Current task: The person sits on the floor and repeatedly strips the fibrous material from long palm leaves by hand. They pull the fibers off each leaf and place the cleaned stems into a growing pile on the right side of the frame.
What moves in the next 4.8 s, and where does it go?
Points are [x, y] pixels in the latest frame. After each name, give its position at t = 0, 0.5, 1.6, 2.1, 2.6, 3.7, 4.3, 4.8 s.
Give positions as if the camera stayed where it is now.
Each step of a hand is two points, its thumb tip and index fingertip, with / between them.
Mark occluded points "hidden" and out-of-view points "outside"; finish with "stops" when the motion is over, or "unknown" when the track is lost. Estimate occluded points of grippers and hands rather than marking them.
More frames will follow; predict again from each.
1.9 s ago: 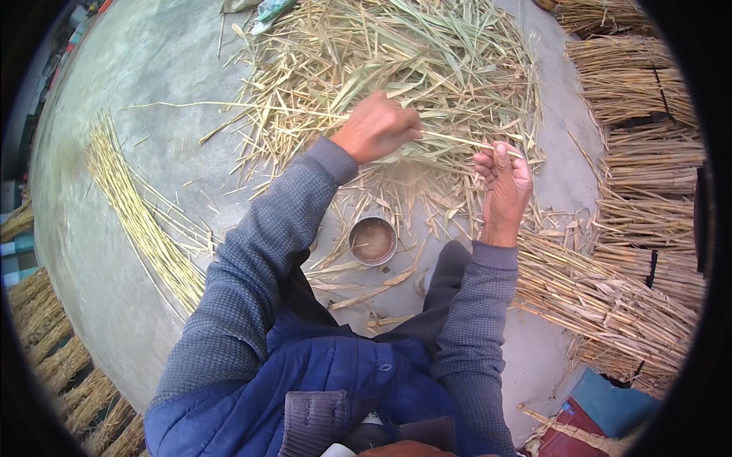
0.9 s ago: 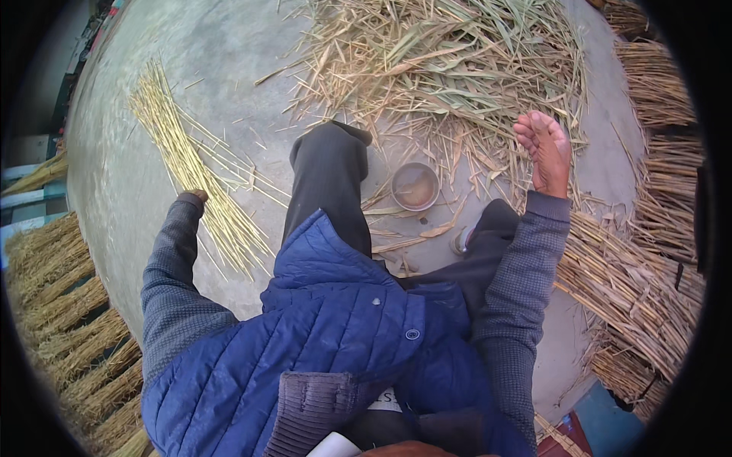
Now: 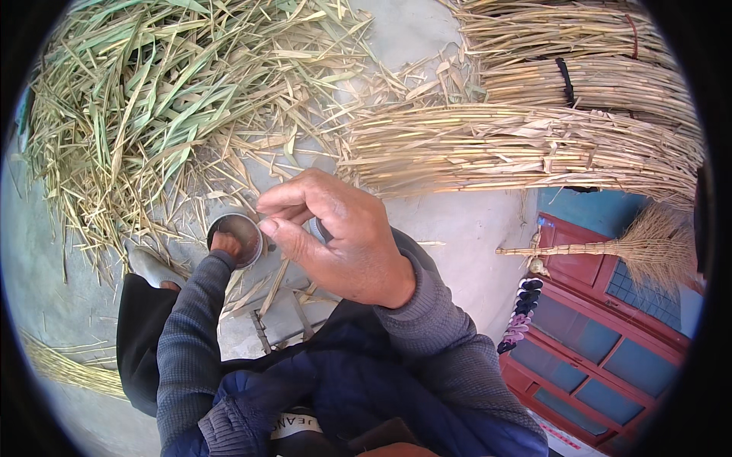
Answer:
long reed stalk with dry tan sheaths and leafy tip: hidden hidden [342, 68] [309, 64] [266, 102] [333, 85] [300, 68] [258, 105]
left hand: [237, 241]/[233, 245] [214, 206]/[213, 204] [146, 183]/[136, 163] [36, 213]/[39, 210] [146, 190]/[138, 173] [75, 172]/[61, 170] [94, 205]/[86, 205] [150, 174]/[140, 162]
right hand: [275, 218]/[276, 195] [457, 97]/[458, 99] [454, 31]/[437, 25] [363, 28]/[363, 31] [159, 149]/[169, 139] [243, 98]/[243, 88] [315, 52]/[304, 55] [204, 115]/[205, 112]

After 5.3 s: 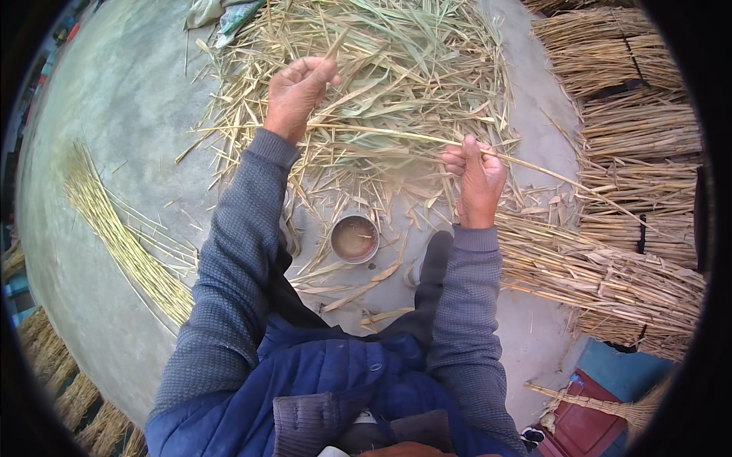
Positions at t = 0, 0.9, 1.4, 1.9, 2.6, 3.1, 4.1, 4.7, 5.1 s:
long reed stalk with dry tan sheaths and leafy tip: [471, 147] [447, 138] [441, 133] [415, 134] [433, 138] [432, 135] [419, 124] [417, 133] [414, 132]
left hand: [338, 69]/[335, 74] [343, 90]/[337, 91] [340, 124]/[334, 120] [400, 140]/[394, 131] [395, 137]/[392, 134] [366, 133]/[365, 131] [371, 124]/[363, 117] [383, 113]/[378, 110] [330, 77]/[319, 67]
right hand: [471, 136]/[460, 141] [479, 134]/[468, 142] [465, 129]/[457, 133] [444, 133]/[436, 131] [451, 138]/[449, 134] [467, 139]/[465, 134] [459, 128]/[454, 125] [431, 131]/[427, 128] [446, 133]/[444, 130]

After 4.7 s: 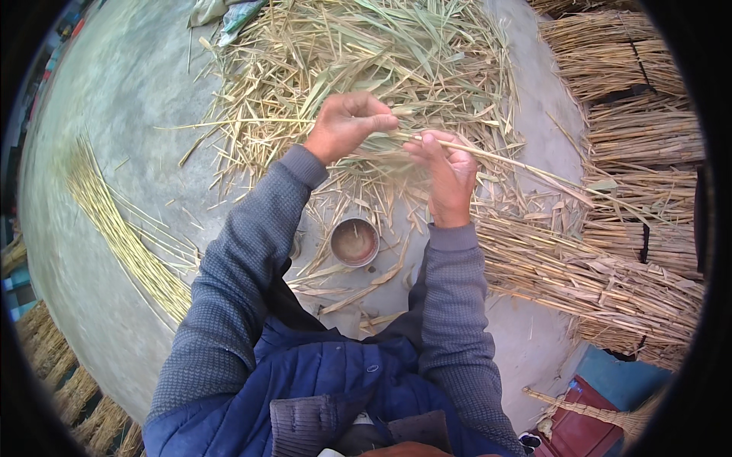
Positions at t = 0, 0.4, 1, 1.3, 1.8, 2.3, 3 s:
left hand: [383, 117]/[378, 113] [329, 79]/[318, 69] [369, 129]/[366, 121] [347, 88]/[340, 87] [378, 130]/[374, 121] [395, 133]/[391, 118] [393, 131]/[391, 123]
right hand: [432, 137]/[428, 132] [448, 138]/[446, 135] [465, 130]/[459, 133] [470, 131]/[461, 136] [478, 129]/[467, 139] [449, 129]/[439, 136] [463, 133]/[459, 130]

